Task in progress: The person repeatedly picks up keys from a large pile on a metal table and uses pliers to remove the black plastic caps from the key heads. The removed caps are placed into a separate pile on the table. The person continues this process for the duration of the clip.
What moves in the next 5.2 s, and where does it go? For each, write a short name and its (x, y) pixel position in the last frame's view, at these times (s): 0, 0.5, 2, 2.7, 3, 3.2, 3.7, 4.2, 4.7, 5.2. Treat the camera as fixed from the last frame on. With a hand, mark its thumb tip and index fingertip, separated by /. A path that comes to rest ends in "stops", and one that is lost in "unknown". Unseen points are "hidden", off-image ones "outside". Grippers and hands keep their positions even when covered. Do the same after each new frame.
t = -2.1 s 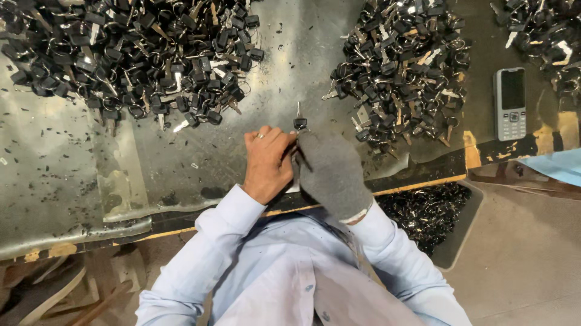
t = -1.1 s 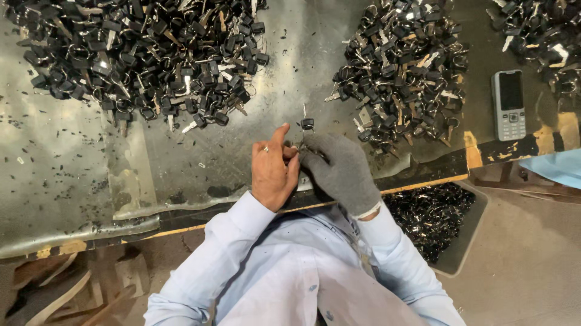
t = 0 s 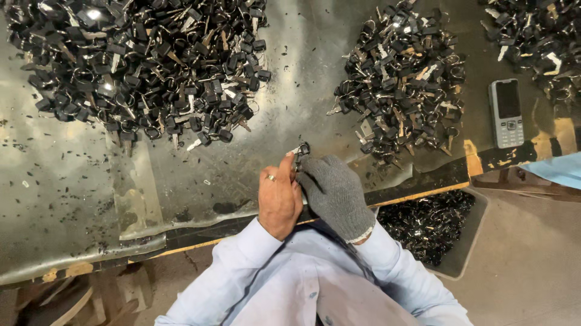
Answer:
small metal cutting tool: (308, 177) (320, 181) (343, 155) (317, 179) (324, 173) (321, 176) (318, 166) (318, 167) (315, 176) (317, 177)
black-headed keys on a ring: hidden hidden (325, 148) (310, 154) (315, 150) (315, 150) (315, 145) (314, 141) (315, 144) (314, 146)
left hand: (294, 184)/(291, 155) (274, 160)/(271, 135) (311, 165)/(323, 151) (298, 180)/(307, 174) (301, 166)/(303, 160) (299, 170)/(305, 162) (298, 166)/(303, 158) (297, 159)/(301, 149) (302, 170)/(297, 143) (300, 172)/(293, 144)
right hand: (303, 177)/(303, 165) (318, 184)/(318, 170) (336, 162)/(352, 131) (314, 179)/(315, 164) (317, 174)/(321, 157) (314, 175)/(316, 159) (315, 171)/(321, 151) (314, 170)/(317, 151) (314, 174)/(314, 159) (314, 175)/(314, 161)

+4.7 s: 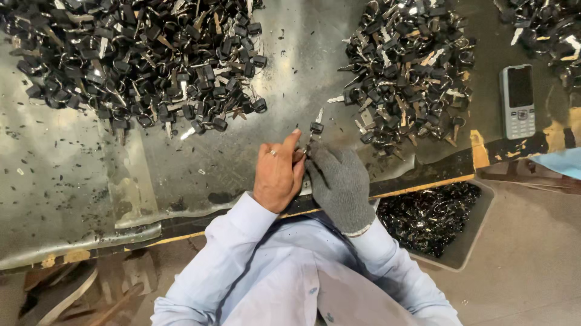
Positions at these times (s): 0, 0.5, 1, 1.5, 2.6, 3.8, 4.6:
small metal cutting tool: (314, 165) (316, 166) (318, 157) (307, 172) (331, 182) (308, 176) (306, 161)
black-headed keys on a ring: (315, 132) (314, 134) (310, 132) (289, 136) hidden hidden hidden
black-headed keys on a ring: hidden hidden hidden hidden (298, 188) (310, 144) (305, 136)
left hand: (302, 158)/(297, 130) (300, 160)/(293, 132) (302, 171)/(299, 141) (278, 161)/(282, 141) (314, 206)/(302, 184) (292, 172)/(300, 164) (290, 156)/(292, 140)
right hand: (313, 163)/(314, 147) (313, 164)/(314, 149) (313, 159)/(316, 150) (303, 176)/(306, 160) (310, 191)/(320, 157) (304, 171)/(305, 158) (303, 161)/(303, 146)

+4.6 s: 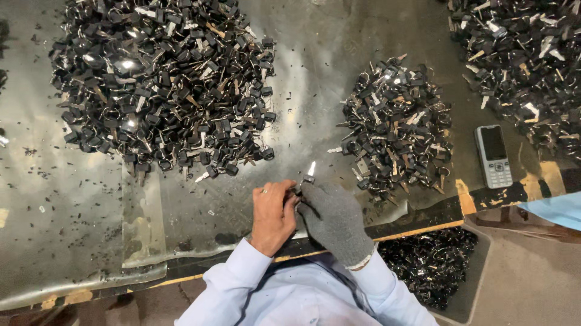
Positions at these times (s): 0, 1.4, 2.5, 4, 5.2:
small metal cutting tool: (307, 205) (356, 195) (319, 208) (315, 206) (327, 220)
black-headed keys on a ring: (306, 181) (252, 171) stops
black-headed keys on a ring: (342, 149) hidden (303, 186) (308, 180) hidden
left hand: (292, 199)/(294, 185) (323, 159)/(336, 143) (296, 208)/(301, 200) (298, 204)/(295, 178) (310, 239)/(301, 229)
right hand: (304, 205)/(304, 190) (341, 211)/(357, 173) (314, 209)/(315, 192) (308, 204)/(307, 187) (309, 231)/(317, 199)

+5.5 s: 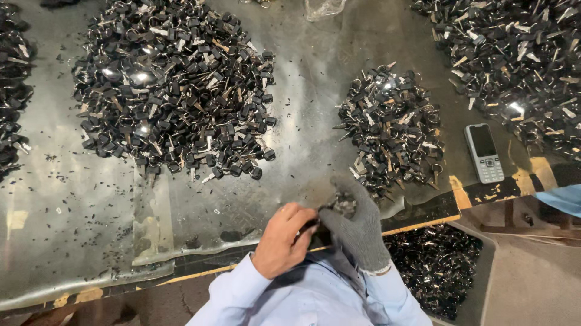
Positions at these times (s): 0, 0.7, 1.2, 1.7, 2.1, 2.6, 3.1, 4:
small metal cutting tool: (343, 205) (313, 213) (313, 212) (312, 209) (313, 209) (314, 205) (306, 205) (323, 216)
black-headed keys on a ring: (310, 225) (305, 191) (304, 192) (305, 189) (305, 188) (302, 187) (301, 182) (296, 210)
left hand: (307, 232)/(311, 220) (292, 213)/(298, 203) (292, 217)/(299, 206) (293, 210)/(296, 200) (295, 207)/(298, 200) (293, 206)/(296, 199) (290, 199)/(293, 189) (285, 215)/(283, 194)
right hand: (325, 211)/(336, 180) (308, 214)/(309, 198) (307, 214)/(308, 203) (305, 213)/(307, 198) (304, 212)/(307, 194) (306, 208)/(312, 193) (303, 206)/(305, 196) (321, 223)/(314, 209)

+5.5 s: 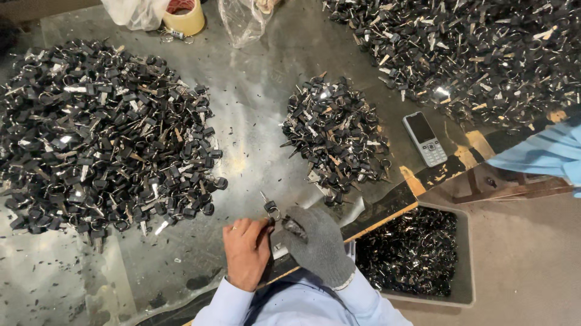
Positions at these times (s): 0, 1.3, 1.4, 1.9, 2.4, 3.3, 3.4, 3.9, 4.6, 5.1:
small metal cutting tool: (293, 227) (286, 221) (287, 220) (277, 220) (280, 229) (276, 233) (278, 230) (295, 232) (284, 230) (275, 227)
black-headed keys on a ring: hidden hidden hidden hidden hidden hidden hidden (269, 248) (266, 211) (269, 211)
left hand: (268, 231)/(268, 223) (265, 223)/(266, 214) (265, 223)/(266, 215) (257, 220)/(263, 207) (268, 227)/(259, 207) (267, 244)/(259, 219) (267, 240)/(259, 217) (283, 255)/(274, 246) (261, 233)/(261, 225) (260, 238)/(263, 230)
right hand: (286, 233)/(289, 211) (280, 224)/(277, 206) (281, 222)/(277, 205) (274, 223)/(271, 213) (275, 226)/(272, 211) (271, 237)/(269, 226) (273, 232)/(270, 221) (280, 251)/(283, 214) (277, 234)/(279, 216) (270, 234)/(265, 215)

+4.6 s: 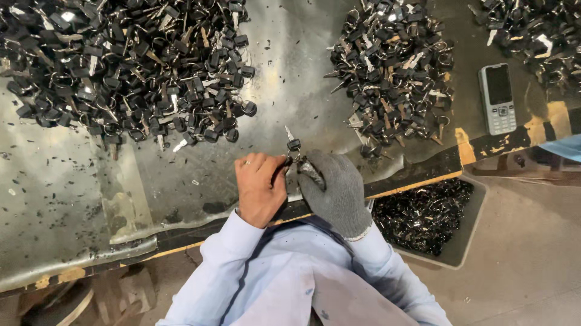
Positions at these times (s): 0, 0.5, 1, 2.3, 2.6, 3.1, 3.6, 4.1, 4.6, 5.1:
small metal cutting tool: (310, 171) (303, 167) (370, 168) (334, 168) (332, 168) (327, 169) (325, 168) (323, 172) (331, 176) (314, 165)
black-headed keys on a ring: (293, 148) (296, 148) (255, 123) stops
black-headed keys on a ring: hidden hidden hidden (294, 151) (294, 151) (290, 150) (291, 150) (296, 152) (311, 182) (294, 142)
left hand: (283, 169)/(285, 161) (281, 173)/(286, 167) (332, 125)/(360, 98) (288, 161)/(293, 150) (290, 159)/(292, 148) (287, 161)/(290, 147) (288, 159)/(291, 146) (297, 164)/(296, 151) (301, 194)/(317, 183) (287, 164)/(290, 157)
right hand: (302, 174)/(308, 156) (296, 173)/(294, 152) (357, 181)/(376, 144) (312, 181)/(336, 148) (309, 180)/(333, 149) (304, 181)/(329, 147) (303, 182)/(326, 147) (302, 182)/(324, 148) (317, 189)/(320, 152) (310, 173)/(316, 150)

